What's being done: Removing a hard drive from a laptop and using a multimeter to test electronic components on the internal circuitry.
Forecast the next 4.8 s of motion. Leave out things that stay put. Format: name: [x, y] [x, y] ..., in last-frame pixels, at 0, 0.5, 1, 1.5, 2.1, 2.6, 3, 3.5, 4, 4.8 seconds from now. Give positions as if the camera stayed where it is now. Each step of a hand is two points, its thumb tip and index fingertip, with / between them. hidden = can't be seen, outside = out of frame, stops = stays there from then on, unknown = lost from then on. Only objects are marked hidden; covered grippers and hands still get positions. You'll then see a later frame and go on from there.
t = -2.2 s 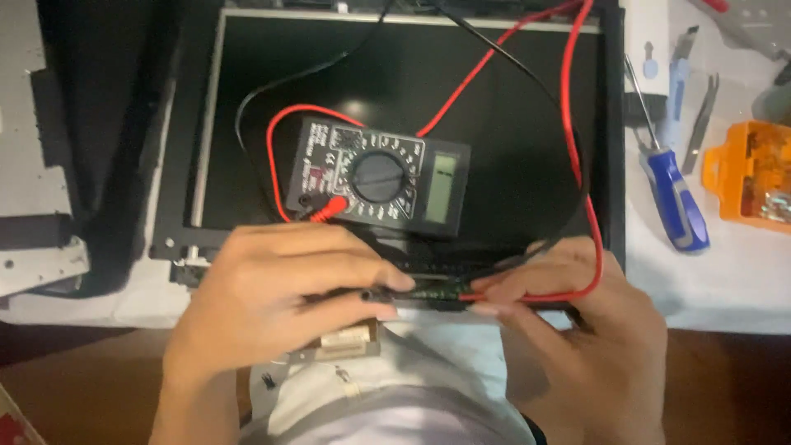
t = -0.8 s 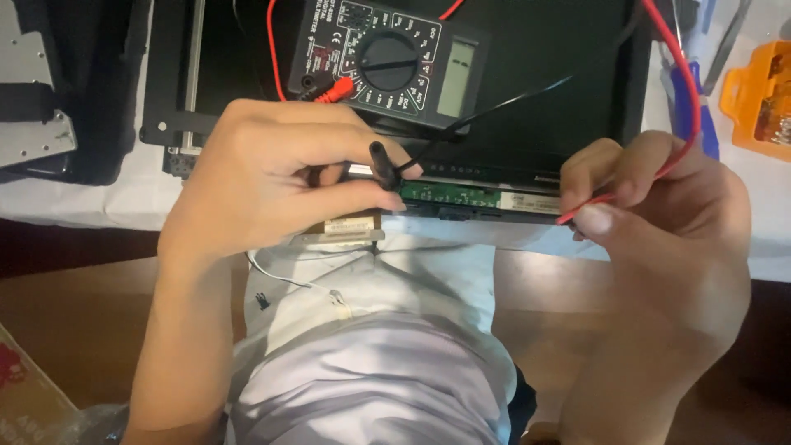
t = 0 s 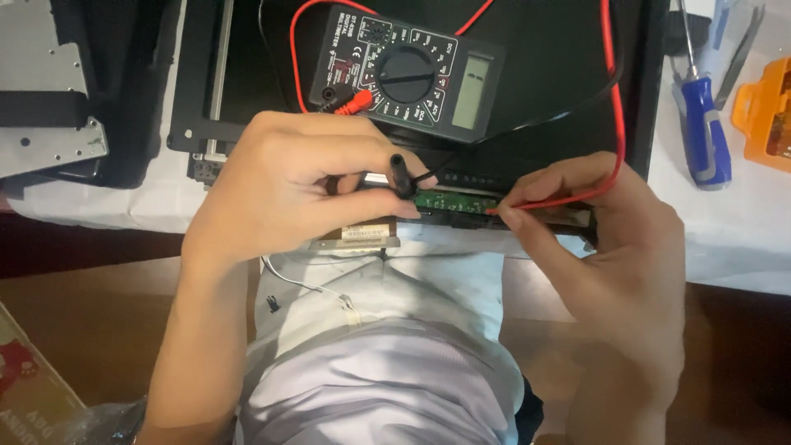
red multimeter test lead: [583, 197] [581, 198] [586, 197] [572, 189] [543, 177] [549, 177] stops
left hand: [420, 212]/[418, 185] [419, 209]/[378, 198] [420, 215]/[420, 187] [421, 217]/[416, 192] [422, 218]/[416, 192] [424, 220]/[421, 190] [423, 219]/[421, 187] [424, 217]/[419, 191] stops
right hand: [511, 212]/[530, 200] [511, 214]/[529, 203] [515, 213]/[533, 202] [502, 211]/[516, 201] [478, 209]/[491, 198] [482, 206]/[499, 196] [480, 210]/[498, 197] [482, 210]/[502, 195] stops

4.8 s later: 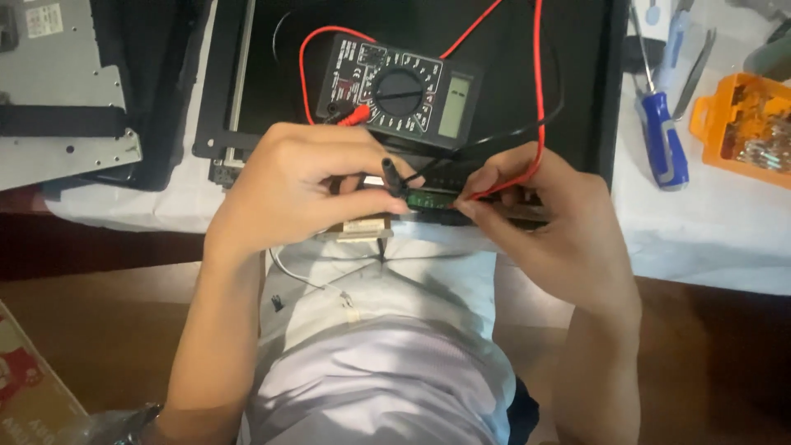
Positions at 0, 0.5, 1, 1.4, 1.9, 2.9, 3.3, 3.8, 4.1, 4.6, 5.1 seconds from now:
red multimeter test lead: [524, 177] [525, 178] [530, 176] [526, 174] [530, 175] [528, 184] [534, 185] [537, 185] [538, 185] [577, 152] [546, 168]
left hand: [409, 213]/[406, 184] [408, 209]/[409, 181] [408, 209]/[409, 181] [410, 208]/[411, 182] [410, 208]/[411, 181] [409, 198]/[396, 187] [411, 201]/[398, 186] [411, 199]/[387, 189] [412, 201]/[390, 190] [411, 202]/[357, 201] [410, 202]/[384, 194]
right hand: [466, 205]/[484, 193] [468, 205]/[483, 192] [468, 205]/[484, 193] [463, 197]/[472, 185] [468, 199]/[481, 183] [467, 201]/[482, 186] [474, 201]/[494, 206] [479, 207]/[497, 207] [474, 205]/[495, 207] [527, 203]/[563, 179] [504, 197]/[515, 179]

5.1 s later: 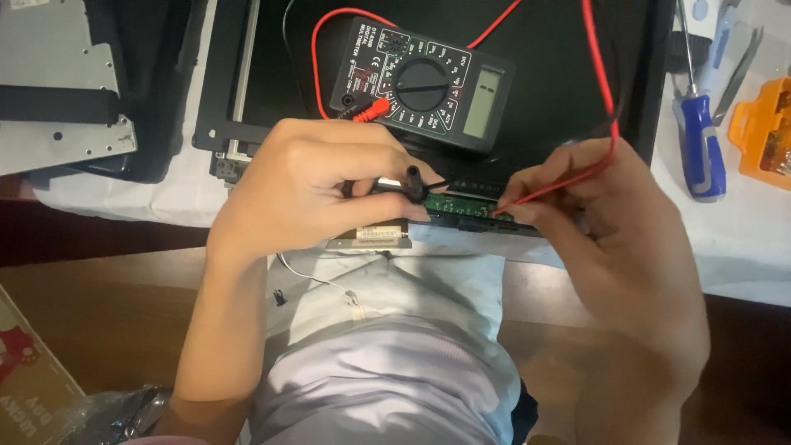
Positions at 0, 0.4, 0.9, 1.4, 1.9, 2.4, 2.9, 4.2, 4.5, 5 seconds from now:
red multimeter test lead: [581, 177] [598, 187] [588, 198] [593, 199] [598, 206] [599, 221] [570, 226] [580, 225] stops
black multimeter probe with lead: [415, 184] [418, 182] [461, 218] stops
left hand: [431, 209]/[402, 199] [431, 212]/[419, 193] [453, 300]/[474, 301] [487, 279]/[542, 315] [501, 304]/[526, 319] [483, 313]/[459, 345] [456, 281]/[419, 286] [444, 270]/[419, 279] [462, 287]/[426, 292] [463, 287]/[428, 294]
right hand: [531, 205]/[546, 186] [531, 227]/[565, 197] [544, 281]/[568, 250] [545, 281]/[564, 250] [548, 290]/[568, 254] [526, 274]/[563, 248] [495, 252]/[531, 231] stops

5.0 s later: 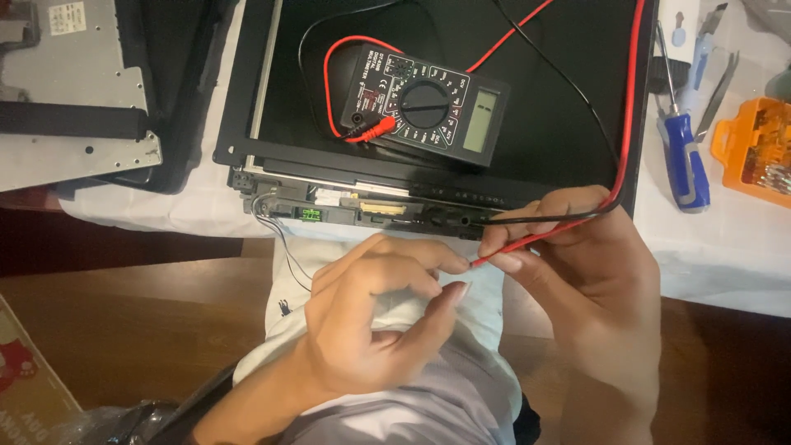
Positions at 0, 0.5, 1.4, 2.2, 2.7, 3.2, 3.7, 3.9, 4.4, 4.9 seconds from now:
red multimeter test lead: [566, 227] [564, 228] [562, 230] [567, 227] [567, 230] [595, 204] [573, 195] [572, 197] [565, 197] [562, 198]
black multimeter probe with lead: [460, 220] [460, 220] [460, 220] [460, 220] [460, 220] [460, 220] [420, 193] [411, 193] stops
left hand: [461, 283]/[430, 288] [458, 270]/[428, 283] [456, 275]/[425, 311] [460, 275]/[429, 284] [456, 262]/[430, 278] [466, 246]/[428, 210] [445, 207]/[437, 198] [441, 201]/[431, 193] [437, 201]/[424, 195] [436, 200]/[423, 196]
right hand: [495, 253]/[527, 232] [492, 256]/[523, 235] [490, 260]/[527, 241] [493, 253]/[534, 238] [495, 250]/[535, 237] [515, 231]/[515, 223] [504, 221]/[500, 217] [509, 223]/[507, 222] [518, 227]/[508, 218] [515, 230]/[507, 218]

